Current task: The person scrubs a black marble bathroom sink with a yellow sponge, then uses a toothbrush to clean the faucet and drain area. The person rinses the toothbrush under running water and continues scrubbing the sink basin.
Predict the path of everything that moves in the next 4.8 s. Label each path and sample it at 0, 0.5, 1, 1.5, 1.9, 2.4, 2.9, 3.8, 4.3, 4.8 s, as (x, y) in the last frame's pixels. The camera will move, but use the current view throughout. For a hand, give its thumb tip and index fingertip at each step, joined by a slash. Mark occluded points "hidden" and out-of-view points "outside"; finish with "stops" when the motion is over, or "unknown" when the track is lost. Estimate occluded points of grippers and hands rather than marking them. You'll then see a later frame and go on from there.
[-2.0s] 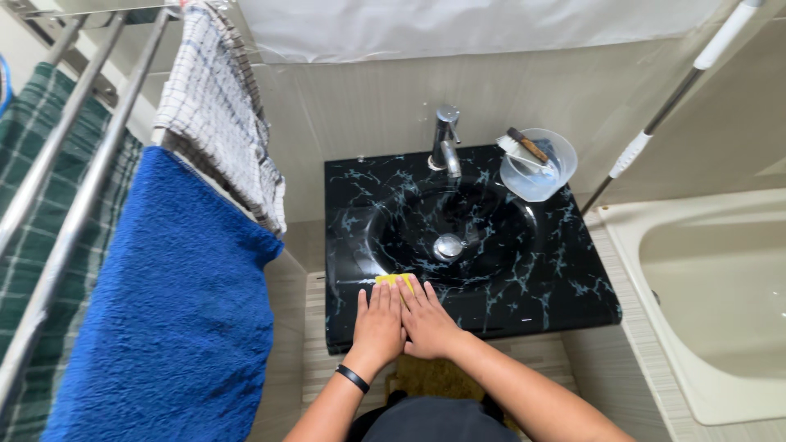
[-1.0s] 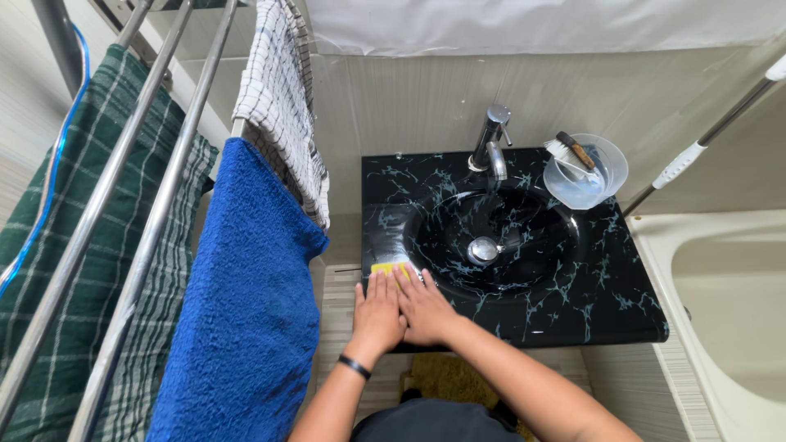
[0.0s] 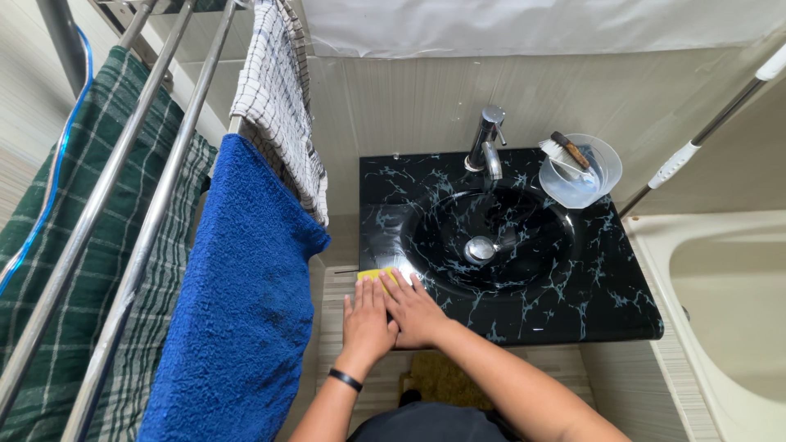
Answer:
yellow sponge: (376, 277) (390, 286) (405, 274) (414, 272) (430, 270) (456, 287) (456, 281) (454, 270) (493, 276) (493, 269)
left hand: (393, 323)/(374, 280) (404, 336)/(388, 289) (414, 321)/(402, 275) (422, 316)/(412, 271) (439, 320)/(430, 273) (459, 322)/(451, 275) (464, 316)/(455, 275) (469, 283)/(459, 277) (502, 293)/(491, 292) (505, 279)/(491, 279)
right hand: (391, 335)/(380, 284) (404, 340)/(391, 291) (417, 324)/(406, 279) (424, 319)/(416, 275) (441, 323)/(435, 278) (459, 325)/(454, 281) (464, 320)/(460, 285) (452, 298)/(456, 273) (489, 311)/(487, 279) (492, 300)/(490, 274)

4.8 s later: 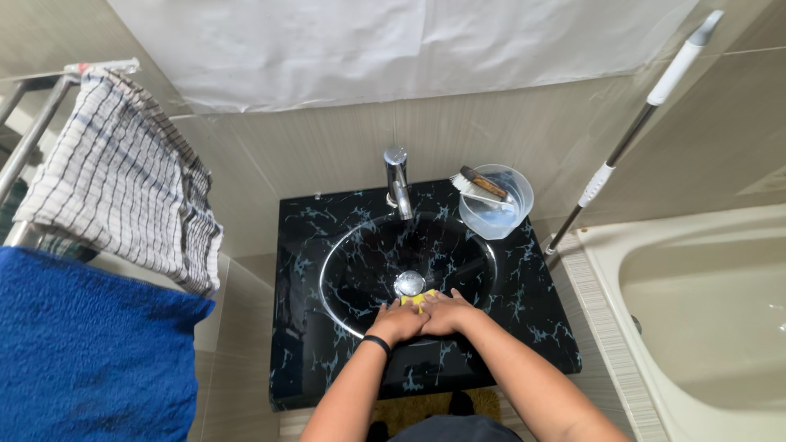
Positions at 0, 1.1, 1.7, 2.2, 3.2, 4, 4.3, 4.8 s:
yellow sponge: (419, 300) (484, 291) (504, 251) (494, 254) (347, 300) (321, 291) (321, 273) (315, 250)
left hand: (426, 312)/(419, 309) (496, 332)/(475, 294) (512, 298)/(498, 254) (504, 299)/(488, 260) (370, 337)/(348, 305) (341, 333)/(316, 300) (337, 310)/(315, 279) (327, 284)/(311, 256)
right hand: (415, 333)/(420, 303) (501, 345)/(487, 294) (511, 302)/(510, 257) (504, 304)/(498, 258) (364, 347)/(352, 306) (339, 348)/(324, 299) (333, 325)/(323, 279) (324, 292)/(316, 254)

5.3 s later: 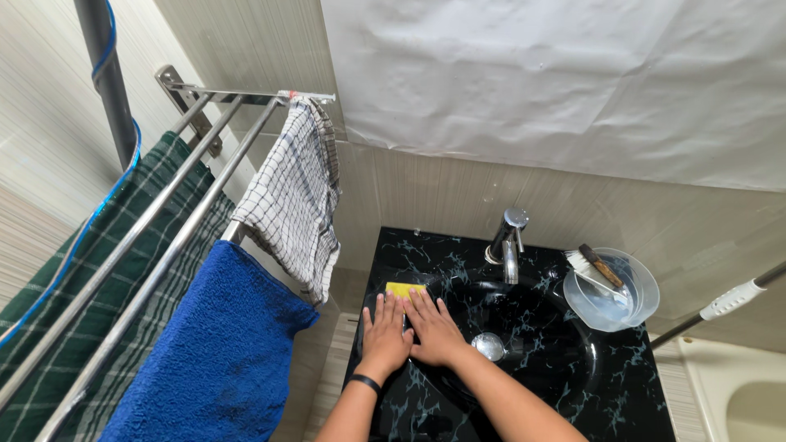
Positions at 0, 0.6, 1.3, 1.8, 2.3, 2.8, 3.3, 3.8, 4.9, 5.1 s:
yellow sponge: (405, 292) (422, 275) (444, 269) (442, 293) (452, 345) (468, 363) (488, 376) (511, 371) (571, 378) (556, 388)
left hand: (410, 332)/(398, 298) (425, 314)/(415, 280) (441, 312)/(435, 272) (438, 336)/(435, 298) (455, 365)/(447, 359) (474, 375)/(457, 380) (494, 388)/(479, 396) (505, 388)/(496, 397) (562, 387)/(555, 379) (547, 396)/(538, 388)
right hand: (409, 344)/(406, 298) (424, 323)/(424, 281) (443, 317)/(444, 275) (437, 343)/(440, 302) (451, 385)/(443, 357) (468, 394)/(470, 388) (487, 403)/(500, 402) (503, 401)/(513, 394) (569, 409)/(573, 386) (571, 407)/(571, 387)

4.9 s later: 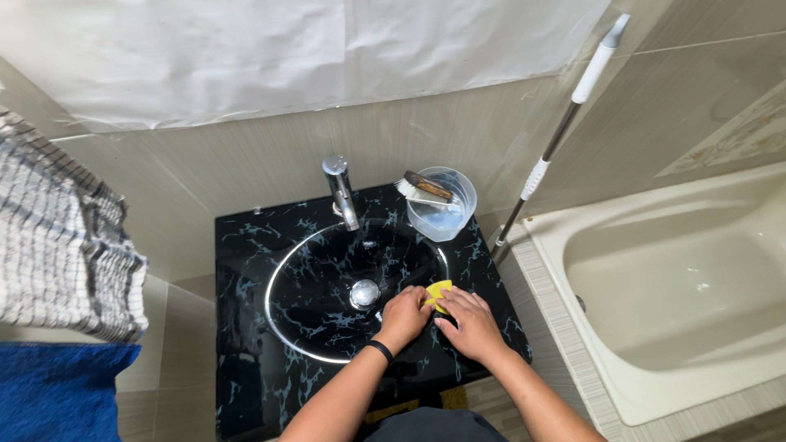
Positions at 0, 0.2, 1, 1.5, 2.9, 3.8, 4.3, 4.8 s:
yellow sponge: (438, 295) (428, 308) (461, 279) (476, 278) stops
white toothbrush: (431, 203) (431, 203) (431, 203) hidden (456, 204) (351, 198) stops
left hand: (432, 306)/(426, 301) (421, 318)/(414, 314) (466, 308)/(459, 292) (471, 314)/(467, 290) (457, 273)/(445, 238) (371, 250)/(349, 215) (364, 251)/(349, 216) (362, 250)/(350, 215)
right hand: (438, 322)/(439, 301) (437, 320)/(436, 304) (478, 253)/(478, 241) (434, 220)/(431, 203) (465, 199)/(453, 202) (371, 206)/(366, 201) (371, 211)/(367, 204) (372, 215)/(369, 207)

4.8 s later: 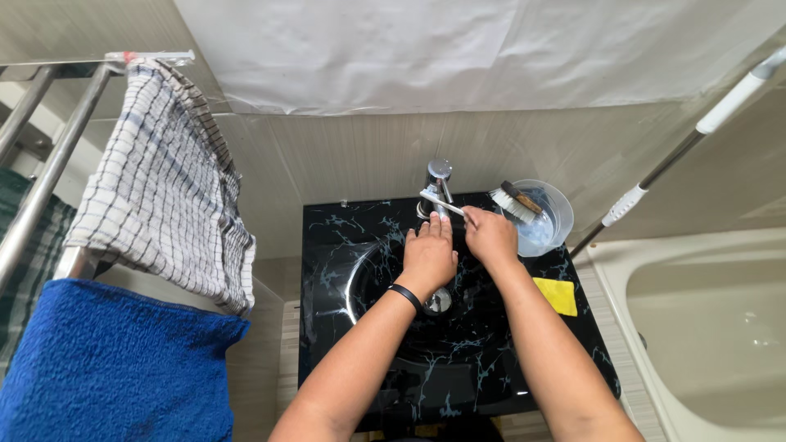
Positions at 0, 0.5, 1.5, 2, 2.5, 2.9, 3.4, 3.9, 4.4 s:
white toothbrush: (447, 206) (451, 202) (473, 207) (470, 209) (465, 210) (443, 209) stops
left hand: (453, 254)/(442, 217) (446, 249)/(441, 215) (446, 251)/(440, 216) (445, 251)/(440, 216) (447, 248)/(440, 212) (455, 250)/(439, 210) (455, 243)/(441, 208) (455, 238)/(442, 203) (438, 225)/(434, 210)
right hand: (468, 220)/(463, 211) (474, 212)/(465, 204) (489, 220)/(484, 222) (482, 222)/(476, 224) (472, 231)/(466, 231) (446, 233)/(442, 235) (443, 235)/(436, 237) (444, 229)/(440, 231) (445, 229)/(443, 233)

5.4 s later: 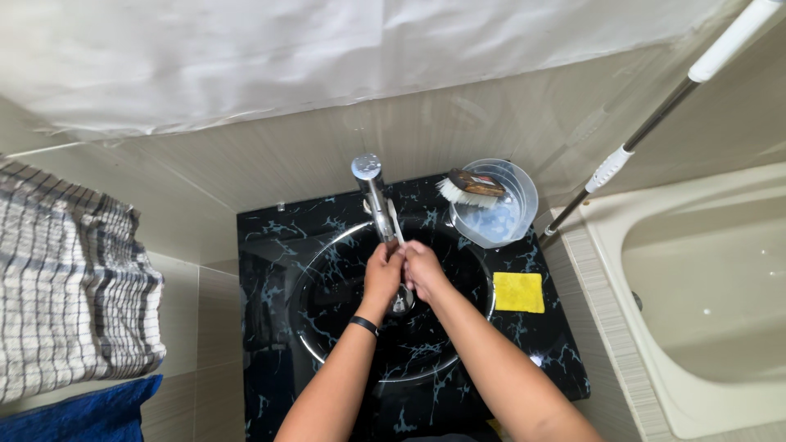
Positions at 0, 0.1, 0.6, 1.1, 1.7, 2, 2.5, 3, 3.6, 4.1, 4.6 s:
white toothbrush: (397, 227) (399, 244) (387, 231) (387, 227) (375, 218) (369, 221) (363, 216) (365, 214) (365, 216) (367, 204) (364, 206)
left hand: (400, 251)/(400, 240) (398, 254)/(402, 246) (400, 251)/(394, 232) (400, 255)/(395, 232) (376, 238)/(377, 225) (370, 239)/(369, 223) (356, 228)/(356, 213) (364, 234)/(365, 217) (366, 247)/(364, 221) (365, 236)/(365, 209) (367, 241)/(363, 212)
right hand: (406, 246)/(397, 248) (407, 256)/(398, 262) (406, 253)/(412, 250) (402, 253)/(407, 243) (375, 233)/(383, 233) (366, 245)/(371, 237) (360, 251)/(370, 226) (356, 251)/(357, 234) (373, 263)/(361, 242) (392, 233)/(355, 238) (397, 238)/(358, 239)

